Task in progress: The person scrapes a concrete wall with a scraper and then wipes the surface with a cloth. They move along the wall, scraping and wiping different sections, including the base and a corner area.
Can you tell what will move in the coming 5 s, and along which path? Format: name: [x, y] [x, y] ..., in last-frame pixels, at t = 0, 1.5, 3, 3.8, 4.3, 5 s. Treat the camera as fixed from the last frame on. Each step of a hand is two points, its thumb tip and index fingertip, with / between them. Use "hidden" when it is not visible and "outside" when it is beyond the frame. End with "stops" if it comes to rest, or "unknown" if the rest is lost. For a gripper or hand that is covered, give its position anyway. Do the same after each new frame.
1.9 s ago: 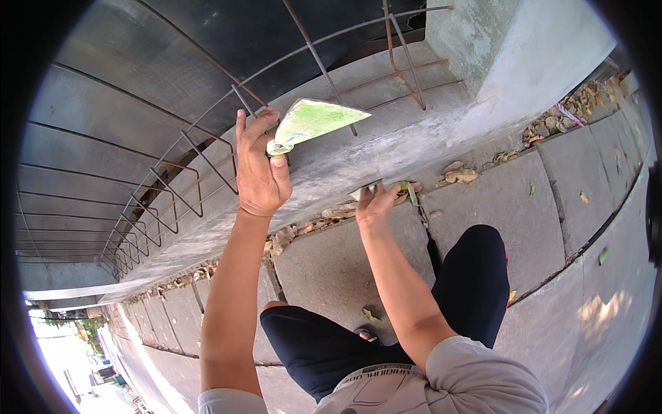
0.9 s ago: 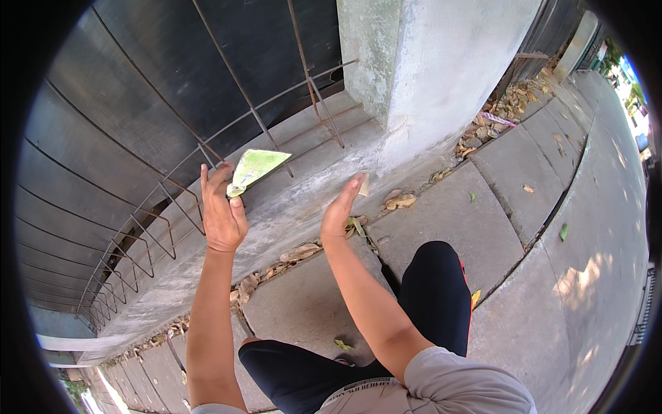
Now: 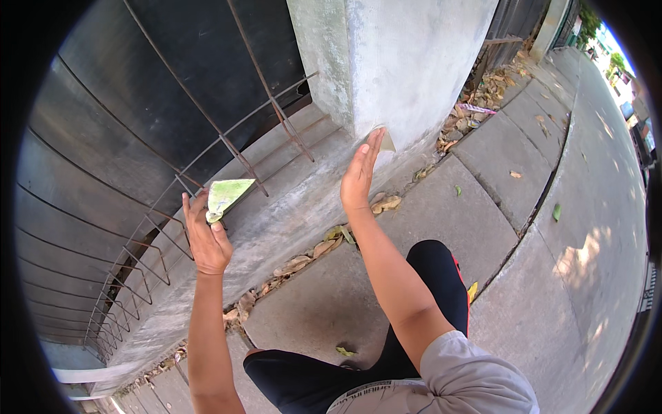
green paint-stained scraper: [222, 199] [193, 230] [167, 249] [163, 247] [165, 254] [169, 246]
folded sandpaper-like cloth: [382, 141] [420, 148] [439, 138] [437, 143] [431, 147] [441, 128]
left hand: [217, 221]/[208, 199] [200, 228]/[200, 224] [193, 238]/[191, 233] [189, 241]/[187, 235] [191, 245]/[187, 236] [194, 238]/[191, 232]
right hand: [365, 144]/[379, 130] [422, 141]/[418, 145] [443, 135]/[432, 140] [442, 137]/[433, 143] [434, 140]/[433, 143] [439, 129]/[439, 128]

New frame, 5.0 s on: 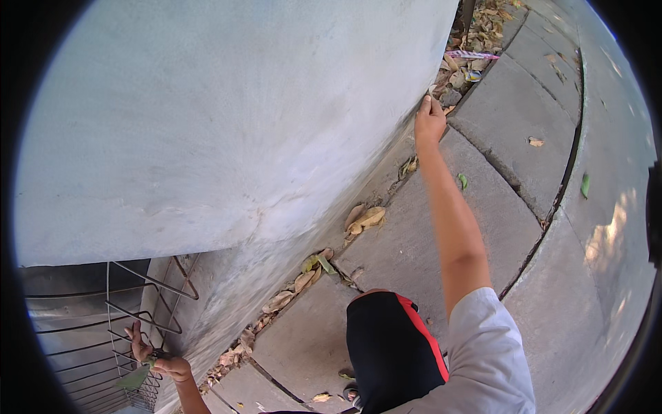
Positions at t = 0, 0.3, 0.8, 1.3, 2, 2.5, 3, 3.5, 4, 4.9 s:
green paint-stained scraper: [140, 375] [139, 365] [139, 359] [140, 358] [139, 357] [138, 361] [145, 356] [148, 333] [144, 328] [268, 332]
folded sandpaper-like cloth: [430, 95] [411, 121] [427, 139] [403, 129] [409, 120] [448, 76] [364, 181] [303, 251] [318, 283] [306, 351]
left hand: [153, 361]/[150, 347] [153, 356]/[151, 342] [153, 357]/[151, 341] [151, 355]/[150, 337] [150, 354]/[150, 341] [152, 355]/[151, 341] [155, 355]/[147, 335] [157, 347]/[138, 321] [154, 353]/[144, 338] [294, 357]/[303, 350]
right hand: [427, 97]/[428, 94] [407, 123]/[409, 120] [416, 139]/[417, 139] [396, 131]/[400, 125] [429, 121]/[430, 121] [444, 77]/[444, 72] [368, 174]/[370, 176] [312, 237]/[311, 239] [318, 270]/[320, 268] [296, 331]/[294, 329]

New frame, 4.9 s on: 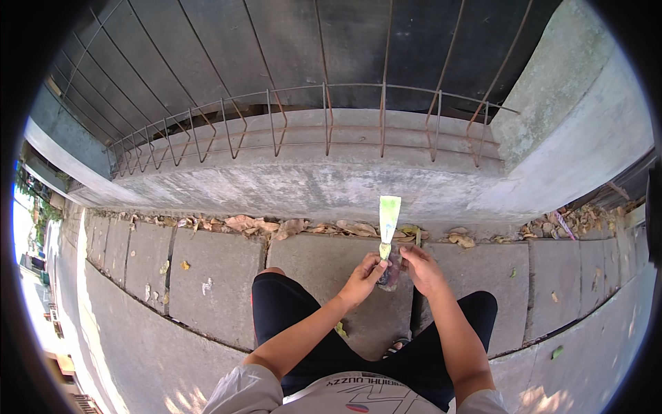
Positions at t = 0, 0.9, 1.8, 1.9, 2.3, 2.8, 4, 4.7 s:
green paint-stained scraper: [387, 232] [362, 238] [363, 236] [360, 236] [354, 234] [344, 247] [374, 244] [411, 231]
folded sandpaper-like cloth: [391, 269] [474, 175] [417, 159] [453, 161] [385, 156] [328, 169] [379, 276] [347, 260]
left hand: [385, 264]/[389, 267] [358, 271]/[362, 272] [358, 268]/[361, 267] [355, 269]/[358, 268] [351, 266]/[356, 264] [346, 266]/[350, 264] [368, 275]/[366, 272] [343, 258]/[332, 250]
right hand: [401, 249]/[398, 248] [463, 187]/[461, 171] [412, 179]/[408, 161] [442, 177]/[442, 158] [368, 181]/[369, 155] [325, 196]/[313, 182] [383, 265]/[385, 261] [420, 256]/[425, 254]

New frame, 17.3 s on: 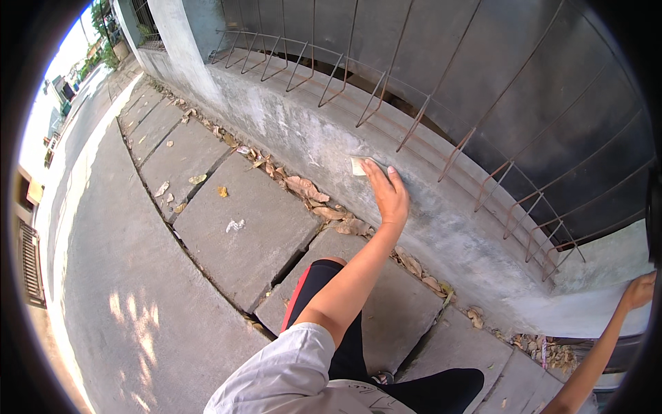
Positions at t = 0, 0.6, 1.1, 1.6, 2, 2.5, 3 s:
green paint-stained scraper: hidden [608, 311] [478, 383] [133, 149] [63, 143] [66, 122] [128, 0]
folded sandpaper-like cloth: [364, 167] [348, 201] [133, 358] [124, 229] [62, 177] [68, 122] [76, 131]
left hand: [385, 164]/[362, 158] [339, 202]/[336, 209] [127, 349]/[126, 336] [100, 198]/[141, 234] [58, 157]/[68, 173] [61, 123]/[64, 138] [72, 132]/[73, 135]

